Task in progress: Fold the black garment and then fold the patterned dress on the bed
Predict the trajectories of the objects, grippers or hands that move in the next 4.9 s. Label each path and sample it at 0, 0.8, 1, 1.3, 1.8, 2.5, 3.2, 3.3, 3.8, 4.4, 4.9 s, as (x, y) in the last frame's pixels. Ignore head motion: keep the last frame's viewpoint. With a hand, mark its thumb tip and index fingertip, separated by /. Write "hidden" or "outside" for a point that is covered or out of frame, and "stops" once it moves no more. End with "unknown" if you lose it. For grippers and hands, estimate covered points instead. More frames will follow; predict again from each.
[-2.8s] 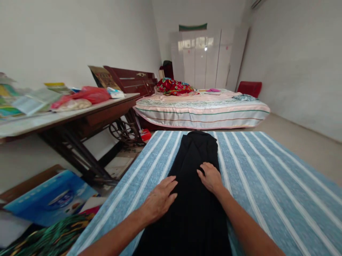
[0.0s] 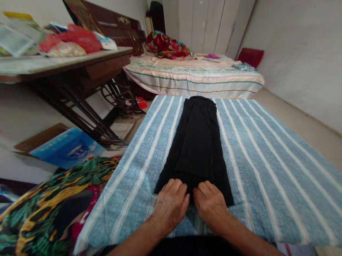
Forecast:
left hand: (185, 194)/(186, 195) (185, 194)/(187, 198) (184, 193)/(186, 198) (186, 193)/(188, 198) (188, 197)/(192, 196) (184, 197)/(189, 199) (190, 195)/(190, 194) (188, 194)/(190, 195) (186, 191)/(190, 195) (191, 193)/(194, 196) (189, 194)/(194, 195)
right hand: (197, 193)/(195, 198) (196, 193)/(195, 201) (195, 195)/(194, 201) (194, 196)/(192, 201) (213, 199)/(208, 193) (198, 202)/(188, 190) (199, 173)/(199, 176) (198, 172)/(199, 175) (198, 176)/(199, 175) (199, 167)/(199, 172) (201, 175)/(199, 178)

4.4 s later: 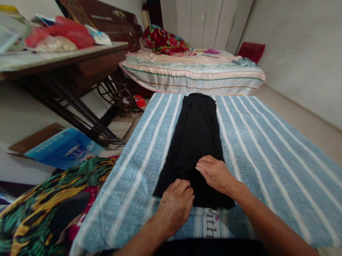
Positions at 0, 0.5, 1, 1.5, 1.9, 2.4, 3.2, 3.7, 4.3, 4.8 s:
black buttoned garment: (196, 146) (193, 146) (195, 146) (197, 145) (197, 145) (196, 144) (196, 144) (195, 146) (195, 138) (201, 131)
left hand: (190, 195)/(193, 198) (188, 196)/(193, 197) (183, 204)/(193, 194) (180, 205)/(189, 199) (179, 207)/(191, 194) (181, 194)/(189, 191) (183, 190)/(188, 192) (180, 189)/(187, 186) (180, 178)/(184, 181) (195, 160)/(188, 168)
right hand: (198, 168)/(199, 172) (200, 175)/(198, 179) (195, 203)/(189, 184) (198, 205)/(191, 190) (197, 199)/(191, 190) (200, 197)/(191, 186) (209, 198)/(193, 185) (204, 193)/(194, 182) (208, 184)/(199, 182) (222, 168)/(225, 176)

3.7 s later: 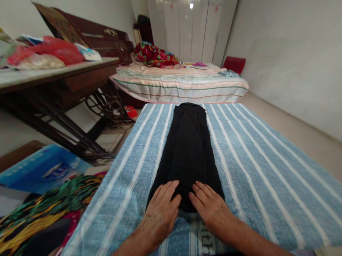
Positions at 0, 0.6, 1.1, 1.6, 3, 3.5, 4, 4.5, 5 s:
black buttoned garment: (188, 156) (187, 148) (189, 144) (194, 173) (189, 144) (191, 149) (192, 152) (191, 155) (191, 155)
left hand: (173, 204)/(181, 200) (174, 193)/(178, 195) (184, 173)/(178, 182) unknown
right hand: (199, 205)/(189, 195) (203, 196)/(193, 194) (211, 178)/(214, 187) (227, 236)/(232, 223) (191, 125)/(190, 126) (195, 124)/(198, 125) (195, 126)/(199, 125) (196, 119)/(198, 122) (202, 126)/(202, 126)

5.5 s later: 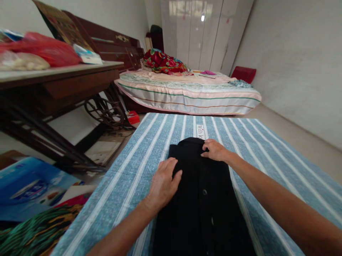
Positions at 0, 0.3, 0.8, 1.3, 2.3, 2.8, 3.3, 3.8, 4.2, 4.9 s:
black buttoned garment: (199, 196) (198, 196) (199, 195) (200, 194) (200, 199) (197, 191) (197, 187) (197, 187) (196, 186) (199, 181)
left hand: (180, 172)/(179, 162) (174, 156)/(169, 153) (177, 153)/(174, 155) (179, 152)/(177, 151) (178, 151)/(178, 150) (184, 144)/(180, 144) (191, 148)/(190, 145) (194, 150)/(194, 146) (197, 150)/(193, 147) (198, 149)/(195, 146)
right hand: (202, 155)/(203, 153) (204, 152)/(205, 152) (202, 153)/(200, 149) (202, 151)/(204, 150) (196, 149)/(200, 148) (193, 149)/(198, 147) (194, 148)/(200, 147) (194, 148)/(199, 147) (194, 146)/(200, 146) (211, 142)/(211, 143)

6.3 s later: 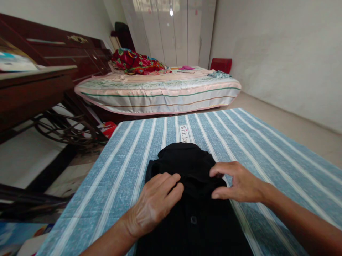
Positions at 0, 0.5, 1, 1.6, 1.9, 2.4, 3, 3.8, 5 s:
black buttoned garment: (189, 206) (189, 205) (190, 206) (187, 204) (188, 208) (191, 212) (191, 217) (191, 222) (192, 222)
left hand: (175, 191)/(182, 190) (177, 185)/(183, 186) (176, 169)/(179, 170) (181, 164)/(184, 161) (182, 166)/(184, 162) (180, 163)/(184, 162) (182, 163)/(185, 162) (183, 163)/(186, 160) (184, 161)/(187, 154)
right hand: (211, 191)/(213, 182) (196, 175)/(196, 180) (191, 159)/(197, 164) (207, 159)/(199, 147) (209, 161)/(204, 154) (203, 157)/(209, 155) (203, 153)/(206, 150) (210, 159)/(214, 157) (221, 196)/(225, 198)

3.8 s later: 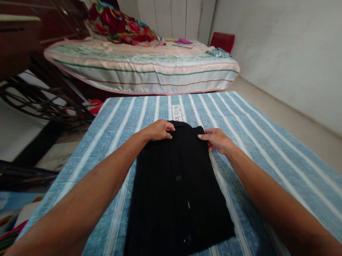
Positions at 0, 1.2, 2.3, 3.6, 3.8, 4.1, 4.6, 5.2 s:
left hand: (172, 139)/(174, 136) (173, 138)/(176, 132) (173, 137)/(176, 132) (169, 135)/(174, 130) (170, 143)/(172, 136) (184, 218)/(184, 187) (201, 204)/(198, 180) (205, 153)/(210, 152)
right hand: (197, 136)/(201, 135) (204, 166)/(207, 167) (225, 207)/(224, 210) (223, 204)/(232, 213) (221, 204)/(230, 212) (222, 203)/(231, 212) (224, 204)/(232, 211) (224, 202)/(231, 209)

